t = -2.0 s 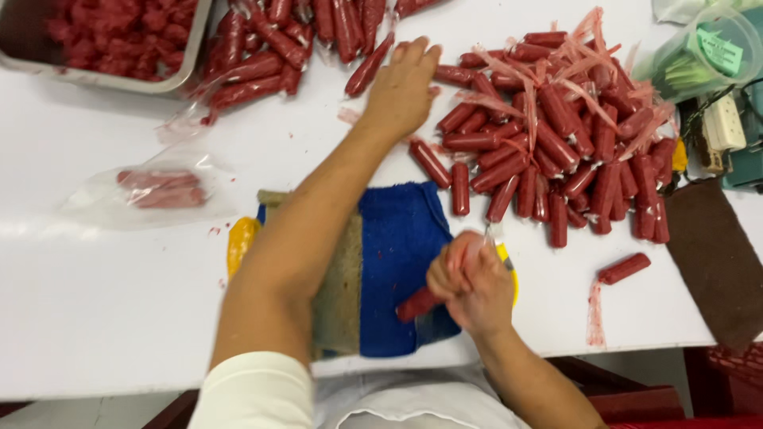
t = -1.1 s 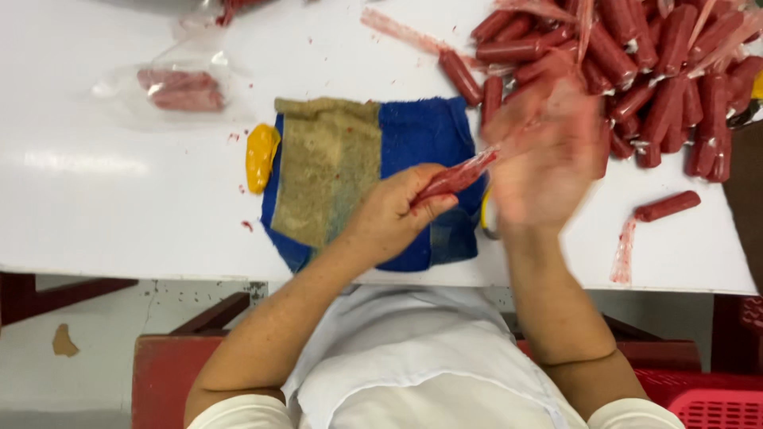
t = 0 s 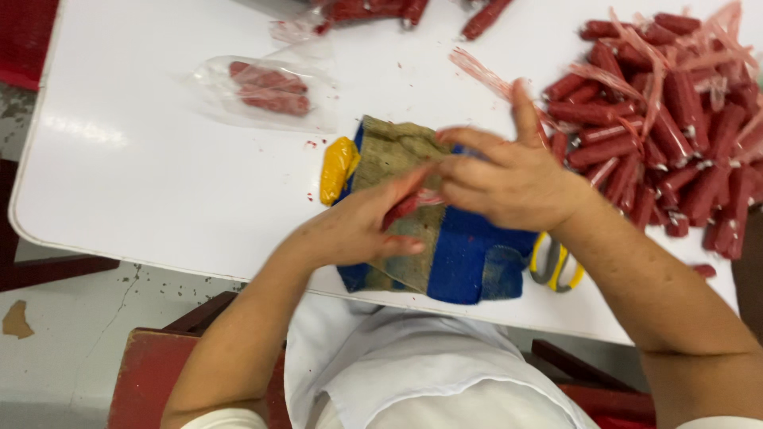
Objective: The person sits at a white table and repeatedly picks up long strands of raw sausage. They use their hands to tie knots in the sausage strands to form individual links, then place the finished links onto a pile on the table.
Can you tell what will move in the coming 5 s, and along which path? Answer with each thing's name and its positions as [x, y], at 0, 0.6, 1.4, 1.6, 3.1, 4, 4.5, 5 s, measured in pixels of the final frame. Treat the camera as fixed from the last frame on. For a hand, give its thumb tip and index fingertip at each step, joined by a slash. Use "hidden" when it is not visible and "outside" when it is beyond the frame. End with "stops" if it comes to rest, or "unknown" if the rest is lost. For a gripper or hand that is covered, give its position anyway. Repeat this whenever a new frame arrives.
red sausage in clear casing: [403, 207] [324, 202] [464, 231] [469, 232] [499, 226] [558, 191] [525, 145] [487, 91]
red sausage in clear casing: hidden hidden hidden hidden hidden hidden [473, 80] [424, 181]
left hand: [430, 241]/[430, 172] [352, 177]/[364, 173] [440, 278]/[455, 301] [444, 288]/[444, 297] [489, 228]/[486, 210] [489, 57]/[503, 49] [490, 69]/[492, 78] [450, 197]/[428, 197]

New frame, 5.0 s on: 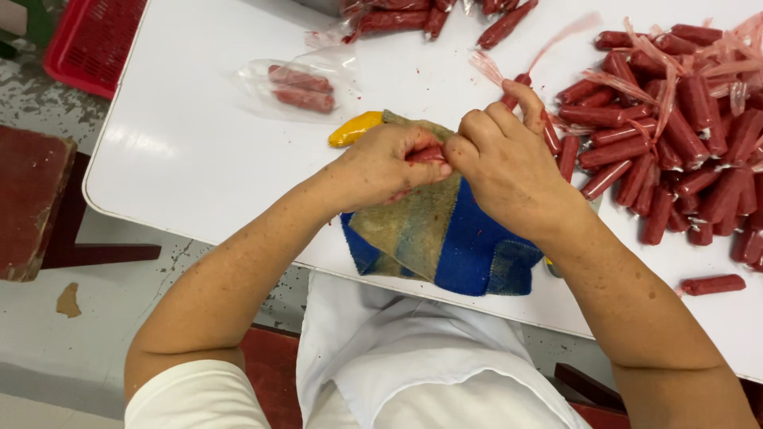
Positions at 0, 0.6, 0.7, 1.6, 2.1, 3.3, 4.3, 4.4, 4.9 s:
red sausage in clear casing: [426, 156] [380, 177] [373, 150] [378, 182] [449, 219] [490, 222] [561, 184] [562, 182] [570, 174]
left hand: [450, 171]/[429, 170] [396, 210]/[404, 135] [398, 159]/[401, 116] [411, 164]/[416, 177] [423, 279]/[430, 287] [486, 244]/[471, 221] [424, 68]/[446, 57] [415, 12]/outside [471, 98]/[476, 84]
right hand: [474, 139]/[463, 156] [422, 149]/[415, 156] [409, 141]/[392, 139] [442, 162]/[430, 179] [443, 267]/[428, 264] [482, 232]/[470, 227] [558, 164]/[552, 166] [609, 143]/[631, 115] [469, 210]/[492, 158]

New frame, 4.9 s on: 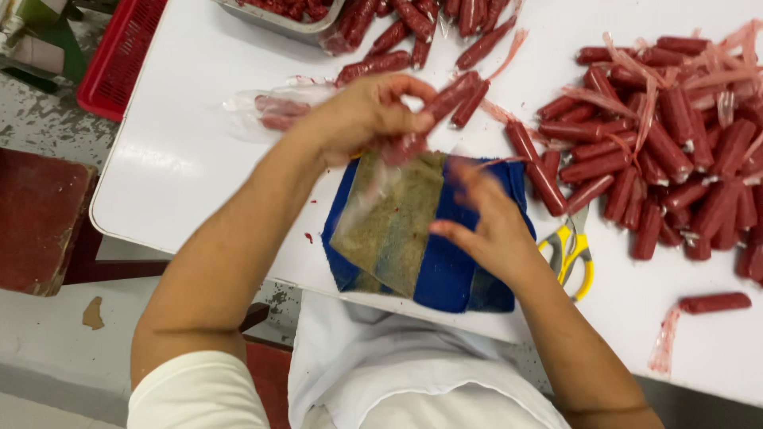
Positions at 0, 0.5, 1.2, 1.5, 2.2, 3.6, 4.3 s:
red sausage in clear casing: [432, 114] [427, 245] [412, 237] [399, 237] [358, 175] [398, 158] [435, 271]
left hand: [427, 120]/[434, 105] [397, 211]/[422, 193] [432, 246]/[429, 225] [419, 257]/[418, 199] [385, 184]/[379, 115] [401, 135]/[406, 143] [395, 314]/[391, 323]
right hand: [435, 228]/[453, 177] [502, 173]/[479, 196] [440, 240]/[436, 218] [410, 233]/[417, 227] [384, 168]/[383, 165] [411, 174]/[404, 188] [419, 302]/[415, 306]

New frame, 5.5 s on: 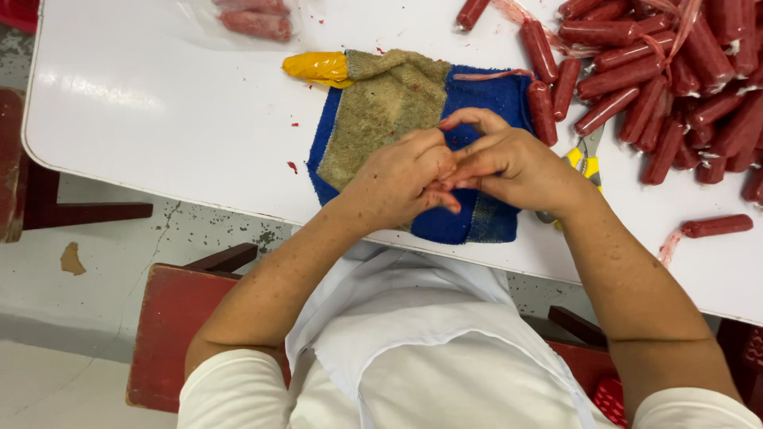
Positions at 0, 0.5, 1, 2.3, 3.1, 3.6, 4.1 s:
red sausage in clear casing: [459, 173] [473, 168] [484, 165] hidden hidden outside outside
red sausage in clear casing: outside outside outside [427, 160] [406, 184] [374, 125] [255, 77]
left hand: [461, 205]/[442, 172] [454, 167]/[459, 151] [433, 46]/[437, 54] [428, 180]/[417, 179] [399, 202]/[415, 197] [406, 117]/[413, 74] [300, 65]/[313, 64]
right hand: [453, 184]/[442, 184] [442, 167]/[463, 143] [487, 118]/[466, 132] [480, 147]/[509, 66] [443, 153]/[437, 159] [433, 79]/[438, 84] outside

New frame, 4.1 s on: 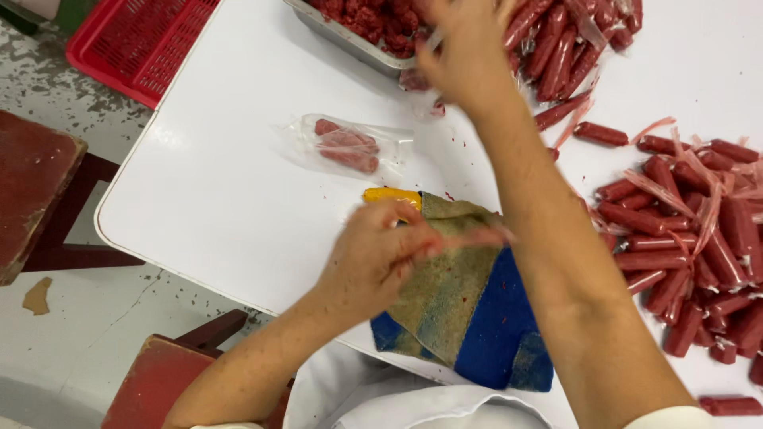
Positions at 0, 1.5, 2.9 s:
red sausage in clear casing: [391, 248] [473, 365] [526, 343]
yellow-wrapped hand tool: [392, 197] [392, 197] [405, 209]
left hand: [431, 244]/[439, 242] [488, 382]/[499, 359] [406, 225]/[405, 197]
right hand: [426, 43]/[417, 6] [520, 364]/[519, 353] [556, 376]/[544, 376]

